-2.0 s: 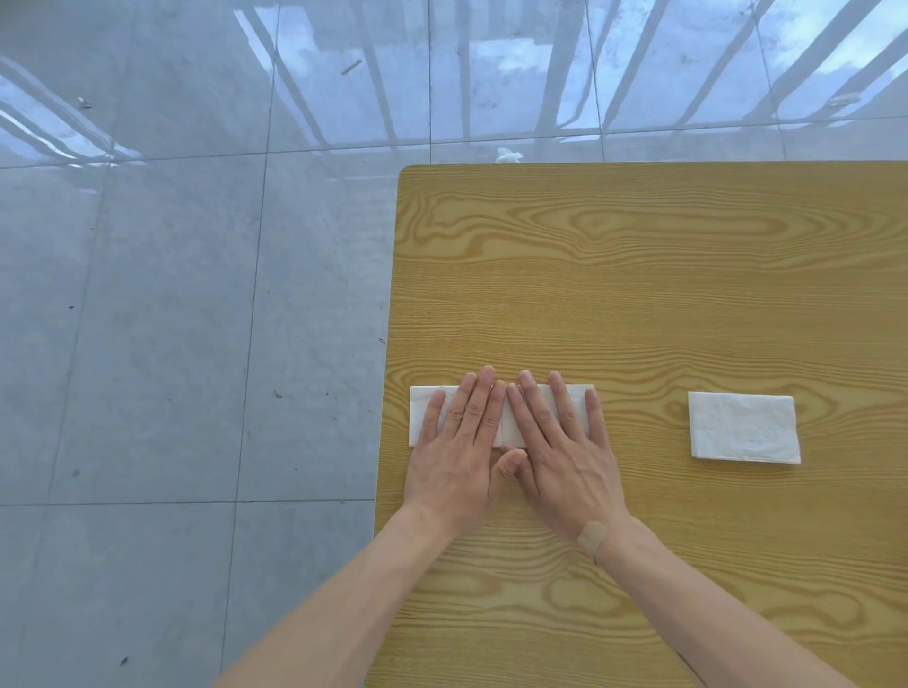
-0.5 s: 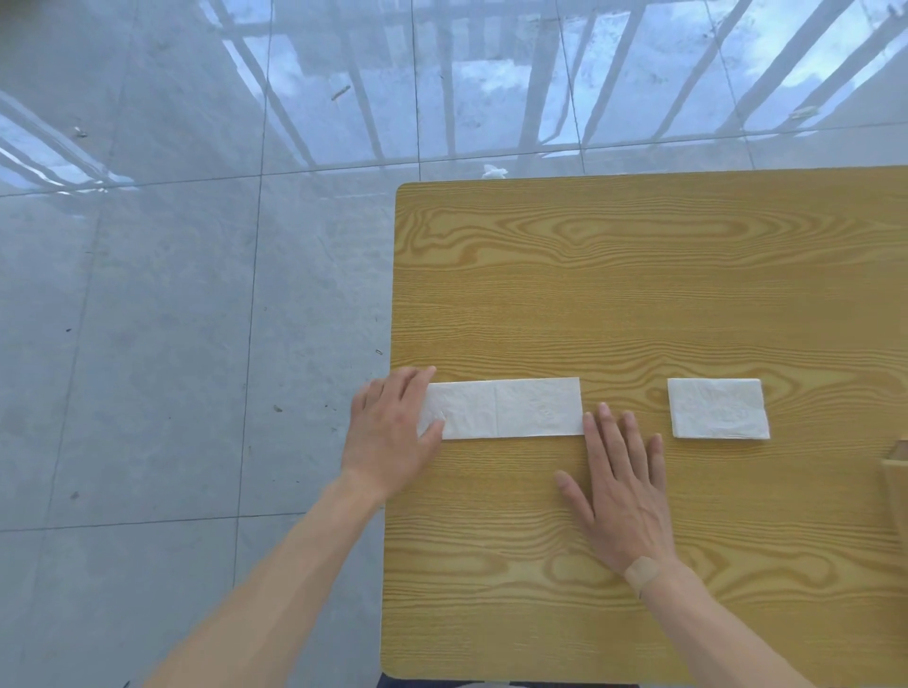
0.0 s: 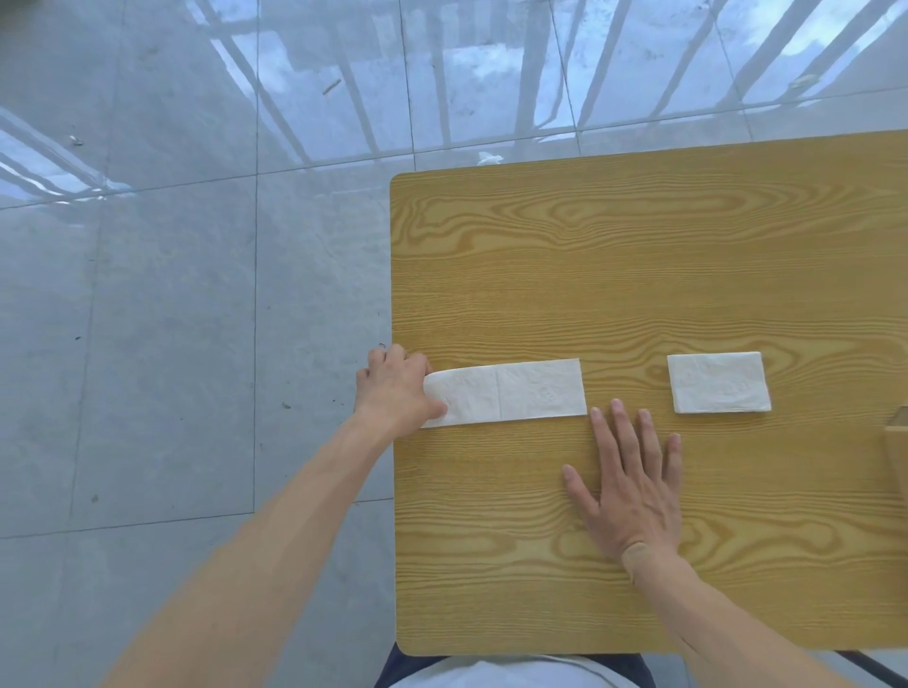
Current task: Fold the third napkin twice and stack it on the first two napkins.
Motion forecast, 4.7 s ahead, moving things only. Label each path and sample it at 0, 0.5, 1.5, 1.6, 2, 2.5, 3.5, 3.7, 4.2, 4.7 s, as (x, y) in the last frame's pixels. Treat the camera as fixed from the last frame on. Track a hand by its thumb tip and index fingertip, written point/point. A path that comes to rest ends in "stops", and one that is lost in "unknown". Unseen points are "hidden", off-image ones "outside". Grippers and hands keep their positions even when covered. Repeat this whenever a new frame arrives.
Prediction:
white paper napkin: (499, 393) (507, 387) (553, 380) (554, 379) (547, 389) (541, 390) (535, 408) (538, 397) (597, 439) (743, 449)
left hand: (442, 400)/(426, 376) (446, 386)/(442, 379) (588, 391)/(562, 379) (590, 388)/(564, 380) (515, 376)/(510, 364) (508, 387)/(504, 362) (497, 407)/(497, 402) (503, 403)/(502, 401) (548, 440)/(548, 433) (687, 445)/(687, 446)
right hand: (571, 467)/(603, 411) (569, 469)/(603, 411) (567, 469)/(602, 411) (567, 469)/(602, 411) (583, 444)/(612, 399) (555, 403)/(562, 356) (561, 422)/(558, 407) (560, 413)/(560, 406) (631, 440)/(640, 436) (787, 455)/(793, 449)

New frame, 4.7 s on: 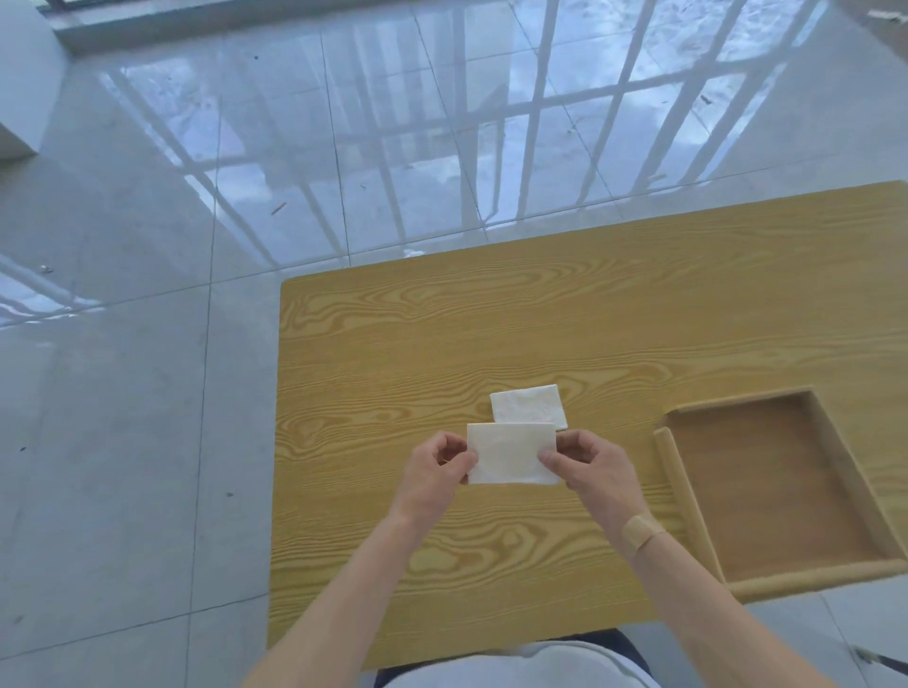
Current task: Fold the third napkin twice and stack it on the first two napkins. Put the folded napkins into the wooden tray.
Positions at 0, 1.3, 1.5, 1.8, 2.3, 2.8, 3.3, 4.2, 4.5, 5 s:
white paper napkin: (512, 452) (531, 411) (530, 410) (530, 409) (531, 409) (529, 409) (528, 410) (539, 443) (539, 443) (578, 455)
stack of folded white napkins: (528, 406) hidden hidden hidden hidden hidden (529, 414) (540, 445) (540, 446) (579, 455)
left hand: (473, 455)/(475, 456) (501, 421)/(499, 419) (499, 417)/(495, 415) (501, 417)/(497, 416) (502, 415)/(495, 414) (507, 409)/(492, 387) (504, 411)/(499, 395) (512, 459)/(510, 444) (507, 452)/(506, 443) (545, 453)/(544, 446)
right hand: (542, 453)/(546, 447) (558, 407)/(563, 408) (557, 405)/(564, 408) (558, 403)/(564, 407) (558, 403)/(568, 404) (547, 404)/(551, 375) (547, 403)/(550, 384) (562, 453)/(560, 441) (564, 454)/(563, 443) (611, 460)/(616, 452)

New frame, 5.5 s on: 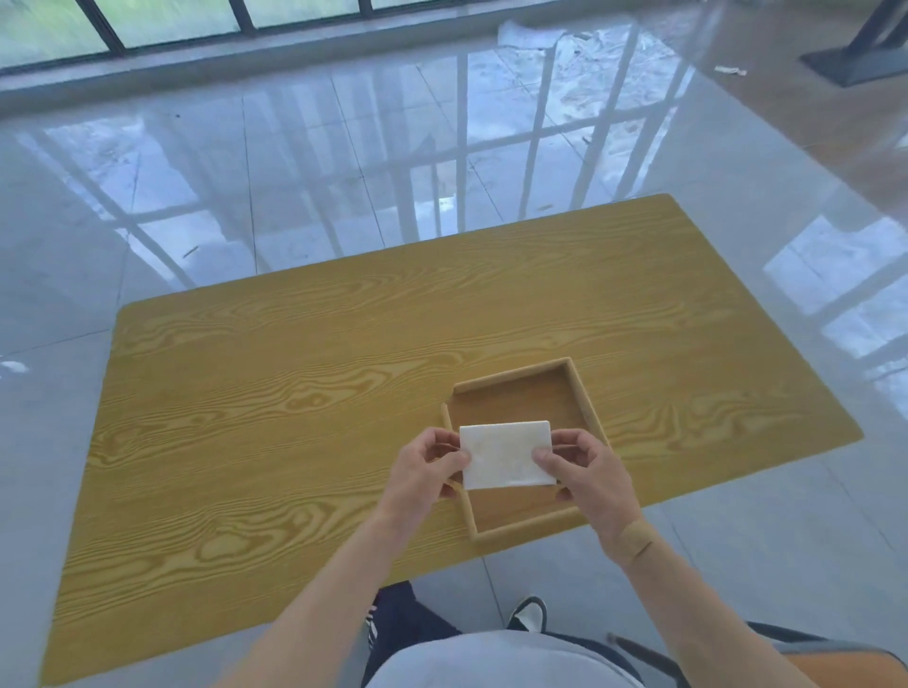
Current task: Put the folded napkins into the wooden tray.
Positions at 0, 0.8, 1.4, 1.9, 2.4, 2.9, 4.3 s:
white paper napkin: (506, 454) (536, 462) (524, 465) stops
stack of folded white napkins: (506, 454) (534, 463) (524, 467) stops
left hand: (466, 456)/(465, 448) (508, 462)/(503, 457) (494, 462)/(493, 457) (495, 460)/(491, 453) (507, 464)/(487, 433) (506, 488)/(481, 435) (512, 500)/(491, 449)
right hand: (534, 453)/(542, 444) (571, 451)/(574, 438) (553, 445)/(553, 427) (552, 442)/(545, 421) (554, 459)/(548, 413) (556, 475)/(541, 419) (565, 490)/(552, 437)

